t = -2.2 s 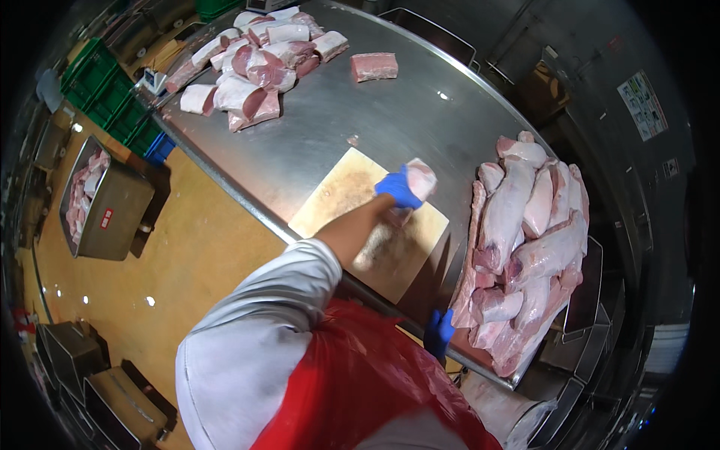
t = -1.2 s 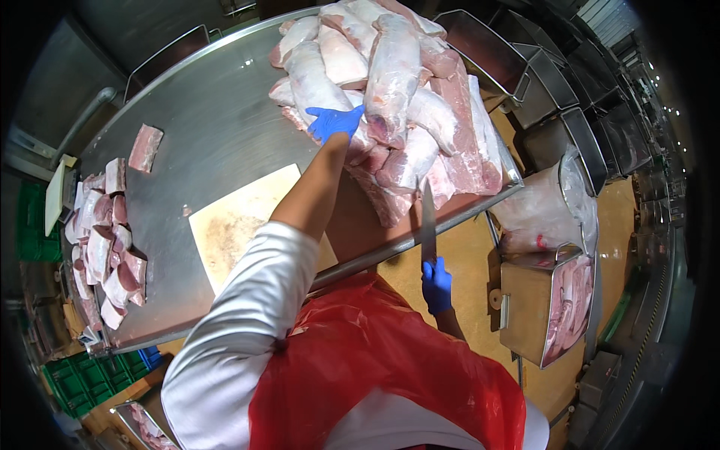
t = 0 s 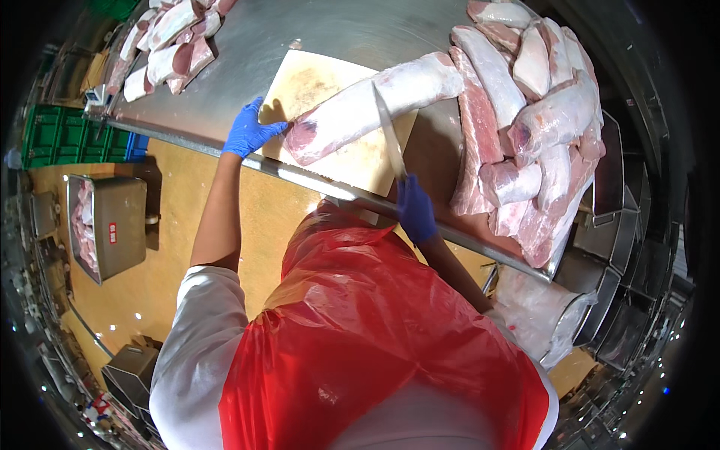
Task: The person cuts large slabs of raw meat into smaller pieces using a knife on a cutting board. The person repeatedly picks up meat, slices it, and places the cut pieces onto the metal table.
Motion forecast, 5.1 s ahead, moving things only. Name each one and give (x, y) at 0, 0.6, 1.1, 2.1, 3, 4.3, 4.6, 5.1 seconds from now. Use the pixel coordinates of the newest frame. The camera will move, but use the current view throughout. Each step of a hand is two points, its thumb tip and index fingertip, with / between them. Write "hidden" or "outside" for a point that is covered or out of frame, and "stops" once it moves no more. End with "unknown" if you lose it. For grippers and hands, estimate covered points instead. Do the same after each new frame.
long butcher knife: (389, 135) (380, 146) (383, 160) (456, 176) (364, 86) (446, 149) (435, 167) (454, 173)
long pork loin slab: (371, 107) (360, 103) (370, 95) (410, 83) (374, 91) (399, 79) (343, 93) hidden
thick pink pork chunk: hidden hidden (335, 122) hidden (277, 33) stops
left hand: (295, 127)/(269, 97) (346, 146)/(326, 102) (332, 131)/(317, 99) (397, 110)/(387, 64) (361, 138)/(348, 104) (401, 99)/(394, 61) (356, 112)/(363, 91) outside
right hand: (400, 186)/(405, 180) (397, 183)/(399, 177) (404, 192)/(401, 181) (441, 214)/(445, 216) (397, 117)/(396, 121) (441, 203)/(449, 193) (429, 217)/(428, 211) (439, 210)/(448, 208)

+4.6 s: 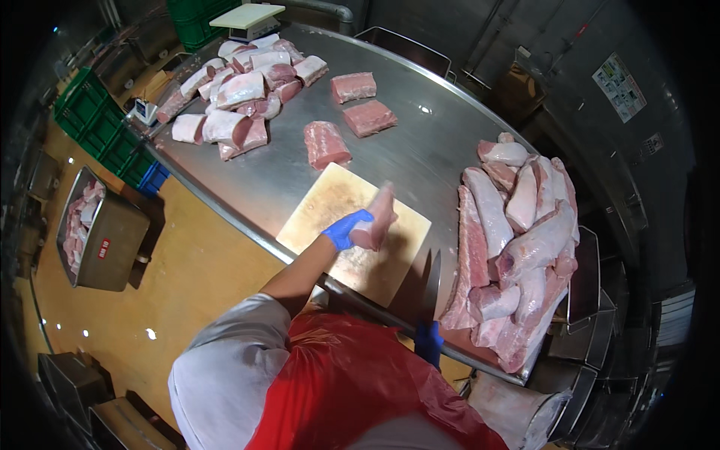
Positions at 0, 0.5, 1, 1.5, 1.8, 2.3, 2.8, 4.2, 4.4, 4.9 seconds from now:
long butcher knife: (432, 288) (448, 293) (458, 389) (467, 363) (483, 318) (414, 265) (386, 203) (437, 280) (438, 280) (388, 244)
long pork loin slab: (536, 244) (536, 244) (539, 246) (511, 239) (421, 231) (382, 232) (386, 234) (411, 237) (411, 233) (365, 225)
left hand: (380, 234)/(388, 217) (349, 97)/(349, 90) (521, 278)/(514, 236) (485, 237)/(484, 221) (398, 209)/(408, 181) (297, 197)/(302, 172) (363, 246)/(367, 206) (406, 259)/(423, 218) (408, 244)/(416, 214) (346, 245)/(351, 197)
right hand: (421, 329)/(421, 324) (432, 323)/(440, 321) (429, 399)/(427, 402) (439, 380)/(439, 383) (460, 344)/(460, 347) (403, 310)/(410, 304) (375, 249)/(379, 243) (416, 313)/(421, 317) (418, 314)/(427, 313) (392, 290)/(396, 286)

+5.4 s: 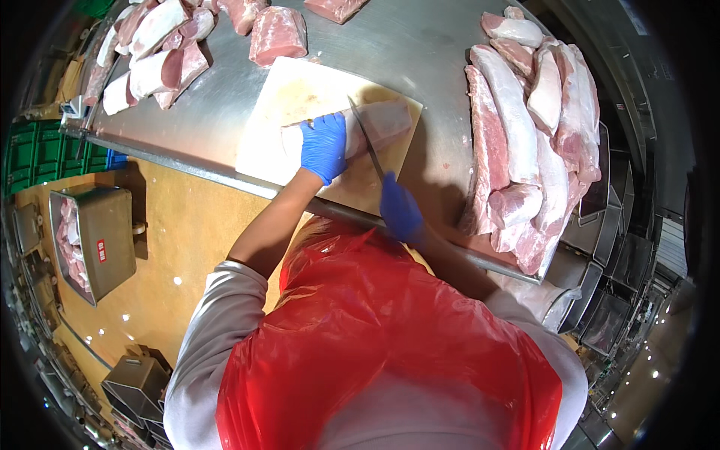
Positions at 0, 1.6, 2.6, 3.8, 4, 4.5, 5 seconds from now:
long butcher knife: (367, 141) hidden (509, 229) (506, 294) (498, 306) (513, 283) (489, 231)
long pork loin slab: (349, 133) (256, 131) hidden hidden hidden hidden hidden
tapered pork loin slab: hidden hidden hidden (567, 118) (571, 120) (529, 113) (378, 116)
left hand: (340, 154)/(338, 121) (233, 125)/(245, 114) (412, 100)/(408, 89) (572, 134)/(561, 98) (567, 129)/(554, 85) (535, 111)/(545, 99) (328, 168)/(359, 132)
right hand: (385, 195)/(386, 183) (432, 193)/(438, 190) (476, 254)/(478, 257) (482, 302)/(480, 304) (473, 311)/(470, 313) (484, 298)/(481, 301) (463, 260)/(463, 261)

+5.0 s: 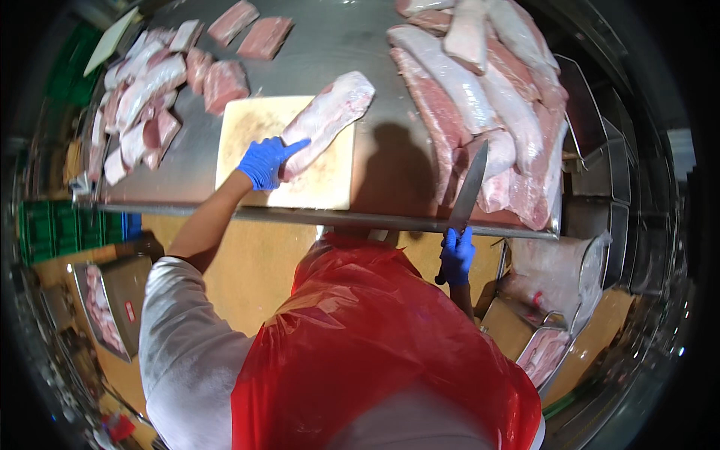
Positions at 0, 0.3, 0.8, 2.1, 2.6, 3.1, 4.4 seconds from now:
long butcher knife: (468, 191) (406, 173) (292, 113) (308, 129) (302, 133) (382, 170) (306, 111)
tapered pork loin slab: (321, 124) (307, 136) (310, 131) (311, 136) (312, 132) (328, 115) (299, 144)
pork loin end chunk: hidden hidden hidden hidden (275, 157) (147, 85) hidden
left hand: (285, 179)/(303, 141) (234, 185)/(219, 163) (294, 167)/(270, 131) (305, 166)/(277, 129) (294, 160)/(273, 136) (127, 73)/(123, 83) (305, 159)/(288, 126)
right hand: (452, 230)/(453, 233) (408, 216)/(412, 209) (318, 158)/(321, 150) (337, 170)/(339, 163) (329, 169)/(330, 164) (395, 217)/(403, 215) (330, 141)/(334, 140)

